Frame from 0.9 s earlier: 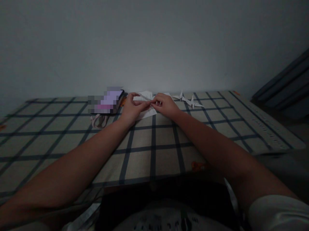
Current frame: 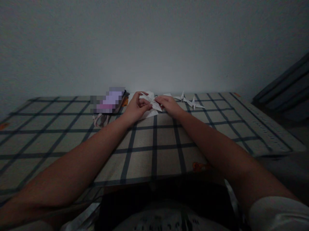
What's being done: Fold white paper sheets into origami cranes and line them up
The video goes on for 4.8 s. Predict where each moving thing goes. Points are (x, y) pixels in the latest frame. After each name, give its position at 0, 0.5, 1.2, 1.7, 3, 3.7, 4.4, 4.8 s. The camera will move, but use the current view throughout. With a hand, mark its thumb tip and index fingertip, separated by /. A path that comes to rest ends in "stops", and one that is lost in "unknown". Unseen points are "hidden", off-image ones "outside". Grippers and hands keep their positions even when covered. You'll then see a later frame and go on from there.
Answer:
left hand: (153, 106)/(147, 96) (152, 103)/(148, 98) (154, 105)/(151, 102) (153, 105)/(150, 102) (153, 103)/(151, 99) stops
right hand: (154, 98)/(158, 105) (154, 100)/(156, 104) (152, 101)/(154, 102) (153, 102)/(153, 100) (154, 102)/(153, 98) (152, 102)/(153, 99) (154, 103)/(153, 102) (152, 102)/(153, 98)

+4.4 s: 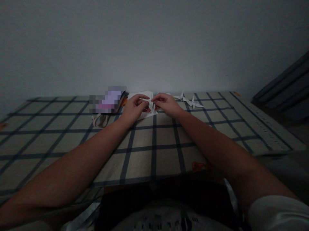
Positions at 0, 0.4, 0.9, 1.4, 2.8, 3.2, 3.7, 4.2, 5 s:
left hand: (150, 103)/(149, 100) (150, 103)/(148, 98) (151, 104)/(148, 104) (150, 103)/(147, 103) (147, 96)/(147, 97) (144, 94)/(145, 97) (146, 97)/(147, 99) (147, 96)/(146, 95) (149, 99)/(148, 99)
right hand: (153, 102)/(152, 101) (152, 101)/(153, 97) (152, 102)/(152, 101) (153, 102)/(150, 98) (150, 106)/(146, 100) (149, 104)/(147, 102) (149, 99)/(151, 102) (151, 103)/(148, 101) (151, 96)/(152, 101)

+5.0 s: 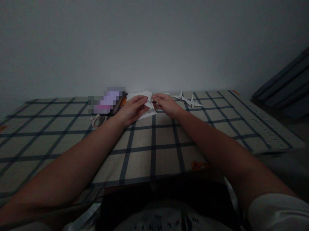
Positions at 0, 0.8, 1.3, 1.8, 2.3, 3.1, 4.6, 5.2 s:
white origami crane: (150, 103) (151, 104) (147, 97) (151, 98) (153, 104) (150, 103) (149, 102) (149, 97)
left hand: (148, 99)/(147, 99) (149, 100)/(148, 100) (144, 93)/(144, 96) (148, 98)/(145, 99) (153, 105)/(150, 103) (150, 101)/(148, 103) (149, 101)/(146, 103) (145, 95)/(142, 99)
right hand: (150, 96)/(151, 101) (151, 91)/(152, 100) (149, 96)/(152, 100) (153, 90)/(154, 97) (152, 95)/(149, 98) (151, 101)/(151, 101) (149, 100)/(152, 99) (153, 93)/(157, 97)

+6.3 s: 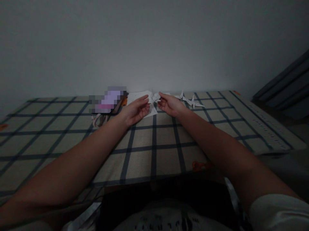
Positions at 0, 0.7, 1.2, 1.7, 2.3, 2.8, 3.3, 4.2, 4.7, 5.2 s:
white origami crane: (154, 99) (152, 102) (150, 101) (151, 102) (150, 101) (150, 101) (151, 101) (151, 104) stops
left hand: (150, 101)/(149, 96) (156, 108)/(153, 99) (152, 102)/(146, 97) (153, 105)/(151, 101) (152, 103)/(151, 102) stops
right hand: (158, 92)/(159, 95) (152, 97)/(154, 98) (153, 94)/(153, 94) (152, 98)/(152, 96) (152, 101)/(150, 101) (152, 101)/(150, 101) (152, 102)/(151, 101) (152, 101)/(153, 104) stops

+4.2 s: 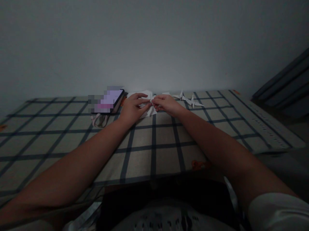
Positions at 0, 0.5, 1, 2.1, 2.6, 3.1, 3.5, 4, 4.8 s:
white origami crane: (151, 104) (151, 105) (151, 105) (148, 103) (148, 102) (148, 102) (148, 102) (148, 102) (149, 96)
left hand: (151, 105)/(151, 102) (151, 104)/(150, 103) (150, 104)/(150, 103) (149, 103)/(147, 101) (149, 102)/(146, 100) (150, 103)/(146, 100) (150, 103)/(146, 101) (151, 103)/(146, 101) (145, 97)/(140, 93)
right hand: (151, 101)/(153, 104) (152, 100)/(155, 103) (151, 101)/(154, 104) (150, 99)/(151, 98) (151, 100)/(150, 101) (150, 100)/(149, 100) (151, 101)/(149, 101) (150, 100)/(149, 102) (154, 95)/(155, 97)

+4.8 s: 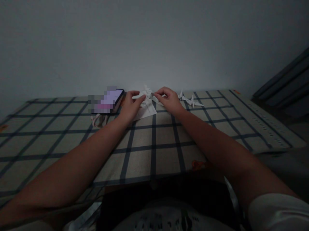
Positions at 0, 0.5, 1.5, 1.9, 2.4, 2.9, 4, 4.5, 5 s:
white origami crane: (149, 96) (150, 102) (150, 98) (150, 98) (178, 101) (202, 108) (204, 109) stops
left hand: (145, 97)/(140, 93) (150, 105)/(144, 92) (142, 98)/(136, 90) (139, 98)/(135, 91) (172, 100)/(168, 93) (190, 103)/(189, 98) (157, 98)/(157, 92) (139, 101)/(138, 95) (134, 98)/(136, 93)
right hand: (154, 95)/(155, 97) (151, 98)/(154, 98) (158, 95)/(158, 99) (161, 93)/(161, 97) (190, 95)/(187, 100) (211, 106)/(213, 104) (163, 97)/(159, 96) (141, 121)/(141, 107) (143, 109)/(144, 109)

